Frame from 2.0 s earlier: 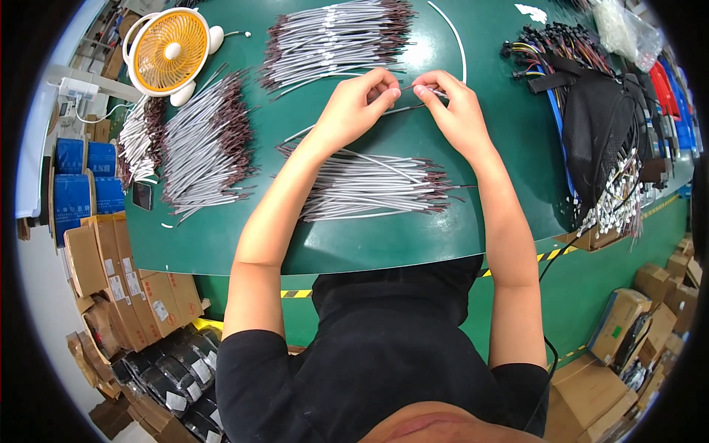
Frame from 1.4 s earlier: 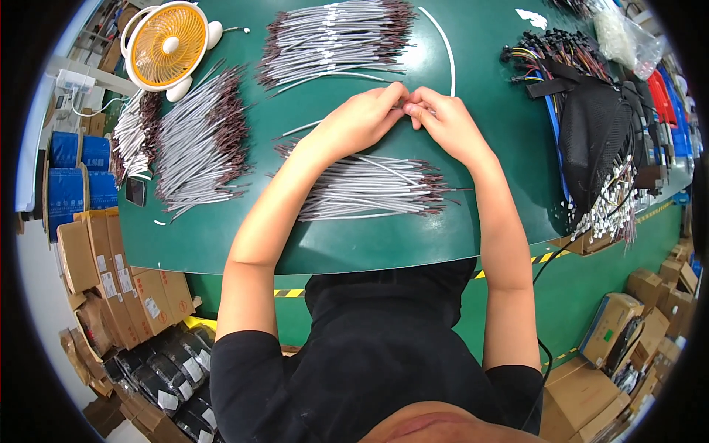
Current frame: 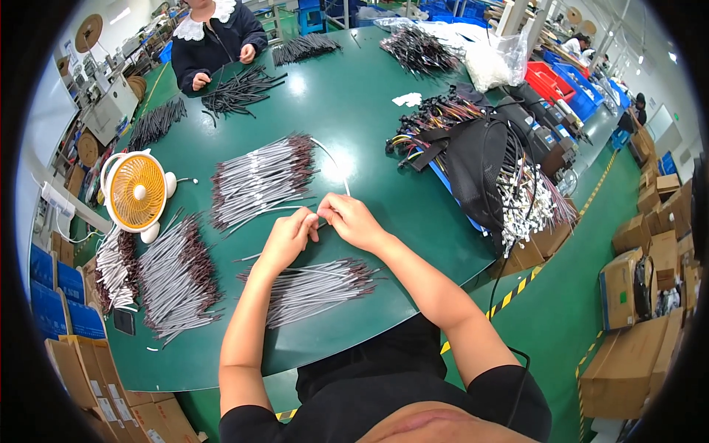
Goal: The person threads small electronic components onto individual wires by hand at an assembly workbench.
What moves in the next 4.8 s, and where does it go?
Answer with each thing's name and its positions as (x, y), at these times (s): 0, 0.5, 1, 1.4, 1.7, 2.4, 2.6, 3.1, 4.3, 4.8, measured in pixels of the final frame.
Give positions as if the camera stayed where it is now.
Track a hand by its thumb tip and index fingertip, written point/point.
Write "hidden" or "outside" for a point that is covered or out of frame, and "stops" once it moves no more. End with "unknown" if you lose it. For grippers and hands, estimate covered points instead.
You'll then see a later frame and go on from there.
long white sleeve tube: (338, 166) (339, 153) (344, 159) (345, 160) (351, 157) (347, 159) (349, 160) (344, 162) (345, 164) (338, 164)
grey wire with brown ends: (281, 241) (284, 209) (283, 218) (276, 219) (263, 211) stops
grey wire with brown ends: (292, 242) (292, 242) (292, 242) (292, 242) (292, 242) (278, 235) (274, 240) stops
left hand: (314, 217)/(314, 226) (287, 214)/(280, 212) (289, 222)/(282, 219) (279, 224)/(271, 221) (261, 217)/(255, 211) (315, 220)/(310, 215) (314, 217)/(311, 210) (315, 215)/(313, 212) (316, 222)/(313, 220) (319, 220)/(316, 218)
right hand: (321, 212)/(326, 212) (337, 191)/(338, 186) (327, 206)/(330, 203) (325, 209)/(328, 208) (335, 197)/(337, 196) (333, 200)/(333, 196) (329, 206)/(329, 203) (323, 214)/(323, 208) (324, 216)/(320, 211) (327, 207)/(323, 202)

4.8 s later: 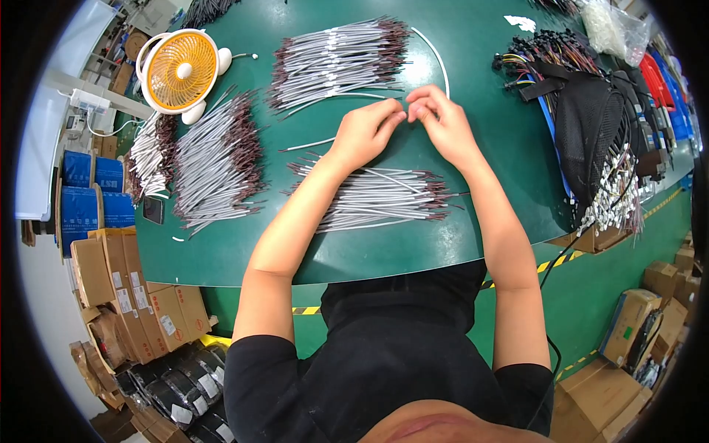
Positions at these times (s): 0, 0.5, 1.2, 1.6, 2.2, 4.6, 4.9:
long white sleeve tube: (440, 61) (438, 62) (441, 58) (446, 48) (454, 55) stops
grey wire with brown ends: (343, 136) (344, 138) (359, 122) (386, 98) (337, 95) stops
left hand: (401, 118)/(398, 115) (406, 124)/(402, 117) (400, 115)/(393, 111) (384, 105)/(376, 104) (331, 96)/(328, 79) (397, 115)/(398, 111) (395, 114)/(395, 108)
right hand: (415, 107)/(411, 99) (408, 112)/(412, 112) (424, 95)/(431, 96) (457, 81)/(459, 86) (436, 94)/(440, 86) (421, 105)/(419, 105) (421, 107)/(420, 108)

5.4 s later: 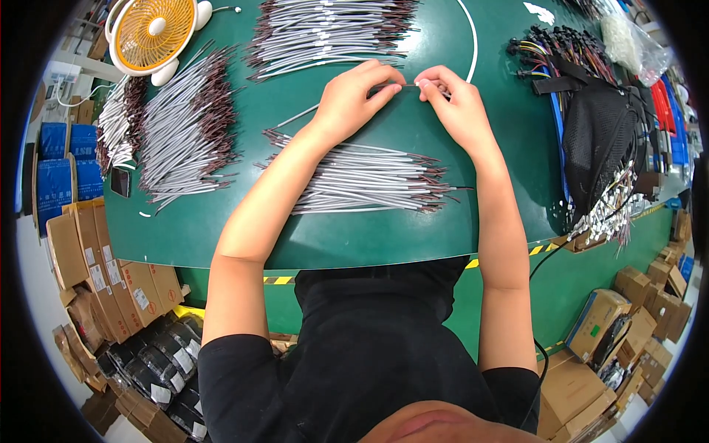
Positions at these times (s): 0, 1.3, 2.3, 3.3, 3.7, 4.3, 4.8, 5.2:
long white sleeve tube: (474, 33) (473, 48) (466, 45) (477, 44) (479, 52) (482, 61) (478, 63) (475, 58)
grey wire with brown ends: (338, 99) (343, 99) (344, 100) (354, 80) (350, 91) (329, 69) (343, 61) (343, 61)
left hand: (395, 90)/(397, 81) (377, 72)/(375, 77) (388, 86)/(384, 85) (347, 85)/(345, 81) (339, 93)/(339, 88) (312, 77)/(310, 72) (327, 76)/(324, 59) (380, 116)/(378, 111)
right hand: (421, 83)/(419, 83) (416, 73)/(419, 66) (408, 78)/(413, 77) (413, 81)/(414, 76) (398, 92)/(402, 91) (407, 81)/(412, 70) (430, 83)/(424, 67) (428, 82)/(421, 59)

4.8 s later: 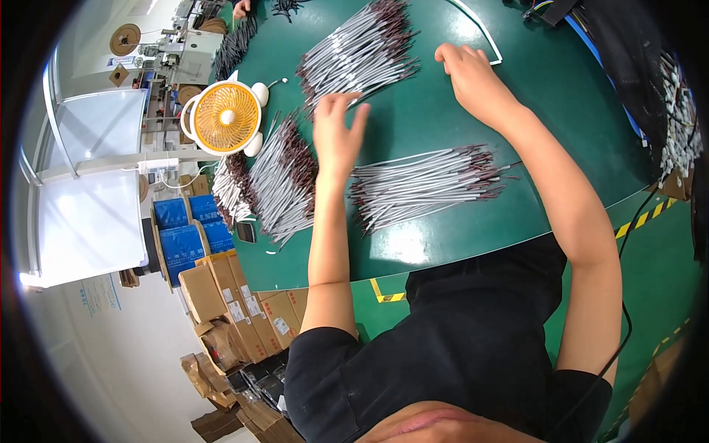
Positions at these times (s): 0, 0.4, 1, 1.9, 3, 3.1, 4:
long white sleeve tube: (484, 29) (477, 26) (467, 36) (460, 38) (451, 29) (450, 26) (463, 25)
grey wire with brown ends: hidden (395, 137) (380, 133) (381, 137) (388, 116) (386, 106) (367, 92)
left hand: (367, 107)/(358, 94) (425, 121)/(422, 117) (411, 106)/(407, 103) (421, 107)/(418, 108) (409, 107)/(403, 106) (399, 104)/(394, 103) (430, 133)/(427, 117)
right hand: (456, 72)/(442, 60) (453, 72)/(433, 55) (427, 93)/(433, 90) (424, 94)/(422, 91) (432, 73)/(445, 81) (437, 64)/(451, 72) (449, 59)/(446, 52)

